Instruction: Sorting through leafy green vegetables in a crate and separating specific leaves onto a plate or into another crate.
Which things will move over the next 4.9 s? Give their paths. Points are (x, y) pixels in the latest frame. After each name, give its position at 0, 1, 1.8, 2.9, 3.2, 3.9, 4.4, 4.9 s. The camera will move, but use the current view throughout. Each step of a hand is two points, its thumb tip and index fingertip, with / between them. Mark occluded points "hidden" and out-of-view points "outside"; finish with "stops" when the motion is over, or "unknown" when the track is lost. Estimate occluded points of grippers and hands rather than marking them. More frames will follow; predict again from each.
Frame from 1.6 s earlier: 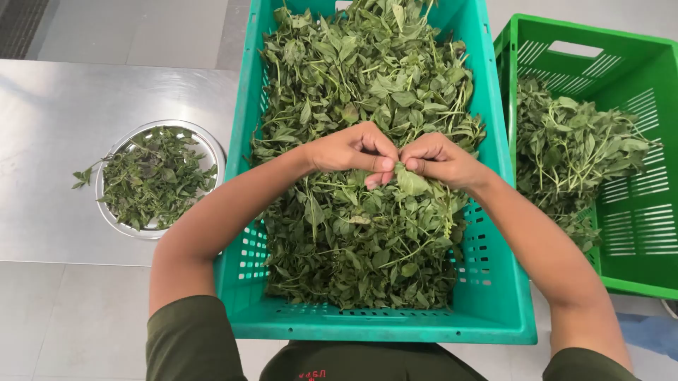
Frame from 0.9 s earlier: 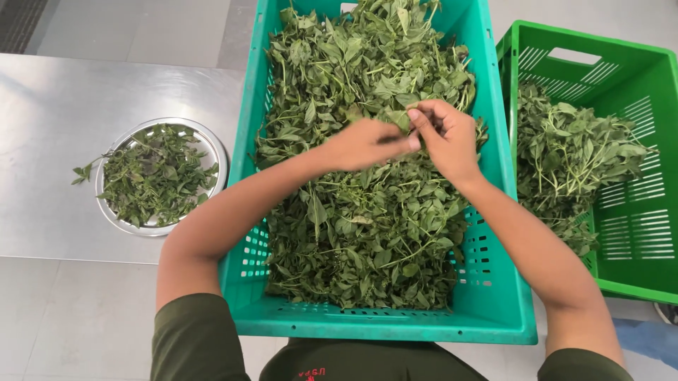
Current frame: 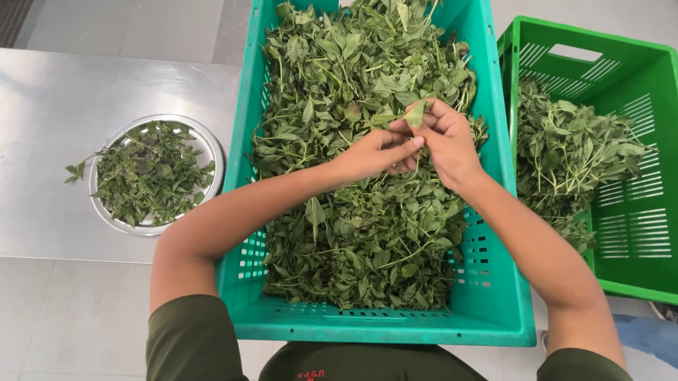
small leafy green sprig: (414, 119) (621, 63) hidden hidden hidden hidden hidden hidden
bushy leafy green sprig: hidden hidden hidden (412, 79) (396, 76) (407, 111) (395, 116) (402, 128)
left hand: (417, 142)/(414, 162) (400, 227)/(375, 216) (395, 225)/(389, 212) (393, 204)/(383, 191) (411, 160)/(397, 151) (398, 108)/(395, 85) (383, 100)/(383, 101) (378, 99)/(375, 86)
right hand: (412, 121)/(410, 114) (623, 51)/(629, 43) (345, 74)/(359, 30) (420, 83)/(422, 72) (410, 59)/(412, 49) (420, 110)/(413, 102) (405, 109)/(417, 109) (410, 105)/(406, 112)

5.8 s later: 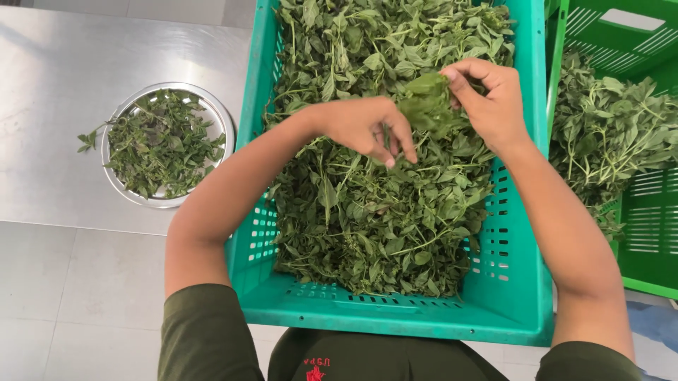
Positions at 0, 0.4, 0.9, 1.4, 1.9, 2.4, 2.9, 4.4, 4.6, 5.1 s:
bushy leafy green sprig: (429, 103) (423, 90) (407, 89) (411, 75) (382, 91) (401, 87) (398, 110) (417, 114) stops
left hand: (395, 169)/(412, 163) (429, 116)/(406, 104) (420, 99)/(418, 78) (406, 98)/(401, 71) (373, 101)/(374, 91) (392, 104)/(395, 99) (395, 106)/(399, 99) (395, 90)/(403, 92) (404, 107)/(408, 95) (396, 107)/(397, 98)
right hand: (446, 73)/(440, 79) (434, 86)/(427, 87) (421, 74)/(419, 93) (424, 61)/(419, 74) (388, 85)/(392, 90) (397, 111)/(401, 79) (411, 108)/(414, 103) (422, 102)/(415, 126) (422, 98)/(412, 114) (421, 107)/(409, 121)

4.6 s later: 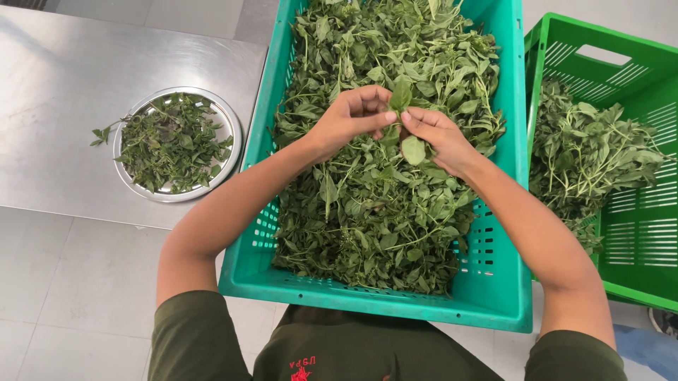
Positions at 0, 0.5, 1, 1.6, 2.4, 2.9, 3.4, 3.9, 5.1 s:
bushy leafy green sprig: (403, 123) (402, 127) (576, 142) hidden hidden hidden hidden hidden hidden
thin leafy green sprig: hidden hidden hidden (447, 68) (401, 100) (391, 153) hidden hidden hidden
left hand: (391, 118)/(395, 108) (384, 119)/(386, 111) (383, 122)/(384, 117) (397, 104)/(395, 95) (391, 113)/(381, 83) (383, 160)/(365, 164) (390, 199)/(382, 187) (400, 154)/(400, 143) (394, 129)/(395, 121)
right hand: (407, 112)/(399, 126) (406, 119)/(396, 132) (591, 74)/(636, 71) (451, 39)/(453, 32) (404, 110)/(399, 114) (400, 168)/(401, 176) (551, 68)/(579, 51) (524, 13)/(521, 15) (463, 181)/(442, 139)

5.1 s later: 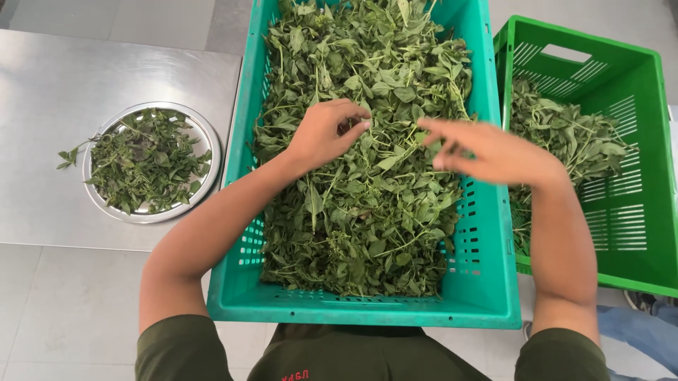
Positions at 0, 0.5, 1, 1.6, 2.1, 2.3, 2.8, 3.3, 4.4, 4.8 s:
large branching leafy sprig: hidden (403, 117) (401, 95) (413, 96) (369, 140) (365, 118) (375, 141) (418, 135) (387, 111) (428, 57)
left hand: (367, 126)/(367, 118) (380, 137)/(380, 100) (365, 118)/(365, 99) (371, 140)/(375, 135) (361, 119)/(363, 126) (359, 112)/(350, 88) (365, 141)/(362, 131) (368, 240)/(368, 217) (383, 151)/(391, 149) (372, 128)/(357, 153)
right hand: (436, 173)/(413, 133) (411, 114)/(409, 107) (414, 105)/(411, 112) (443, 86)/(427, 79) (384, 141)/(376, 112) (386, 130)/(381, 111) (389, 140)/(380, 128) (409, 111)/(400, 96) (425, 93)/(405, 86) (446, 73)/(467, 56)

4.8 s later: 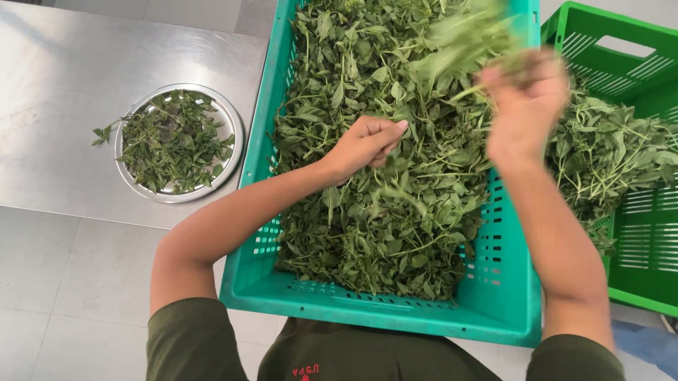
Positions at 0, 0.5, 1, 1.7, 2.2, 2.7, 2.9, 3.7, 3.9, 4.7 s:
broad-leaved green sprig: hidden hidden (424, 101) (426, 130) (433, 197) (441, 120) (420, 135) (412, 123) (411, 124) outside
left hand: (402, 124)/(383, 149) (388, 106)/(380, 111) (376, 88)/(382, 81) (392, 118)/(391, 99) (415, 179)/(403, 180) (397, 148)/(405, 143) (389, 102)/(396, 98) (396, 136)/(383, 134) (403, 139)/(399, 114) (373, 254)/(393, 240)
right hand: (487, 69)/(512, 52) (522, 137)/(527, 123) (449, 128)/(437, 131) (437, 120)/(432, 136) (432, 180)/(430, 190) (449, 140)/(430, 109) (444, 153)/(410, 119) (420, 140)/(408, 135) (426, 143)/(416, 137) (668, 80)/(665, 60)

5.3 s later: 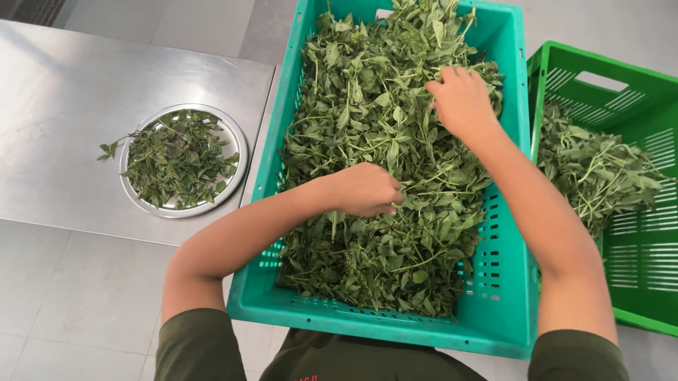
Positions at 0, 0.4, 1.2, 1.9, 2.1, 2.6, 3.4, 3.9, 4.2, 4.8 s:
long-stemmed leafy green sprig: hidden (462, 51) (403, 133) (399, 137) (439, 111) (608, 115) hidden hidden hidden hidden
slender leafy green sprig: hidden hidden hidden hidden hidden hidden (473, 83) (654, 135) hidden hidden
pale-stemmed green sprig: hidden hidden hidden hidden hidden hidden hidden hidden (424, 99) (385, 111)
left hand: (391, 216)/(389, 204) (412, 177)/(415, 166) (393, 147)/(398, 123) (395, 141)/(387, 145) (393, 139)/(393, 140) (396, 150)/(396, 146) (396, 147)/(398, 132) (391, 146)/(393, 134) (391, 145)/(392, 135) (389, 126)/(390, 101)
right hand: (431, 102)/(431, 86) (483, 61)/(487, 53) (414, 140)/(408, 137) (405, 155)/(401, 149) (447, 118)/(446, 107) (492, 115)/(509, 106) (495, 96)/(485, 94) (503, 124)/(520, 104) (421, 97)/(433, 93) (437, 125)/(435, 117)

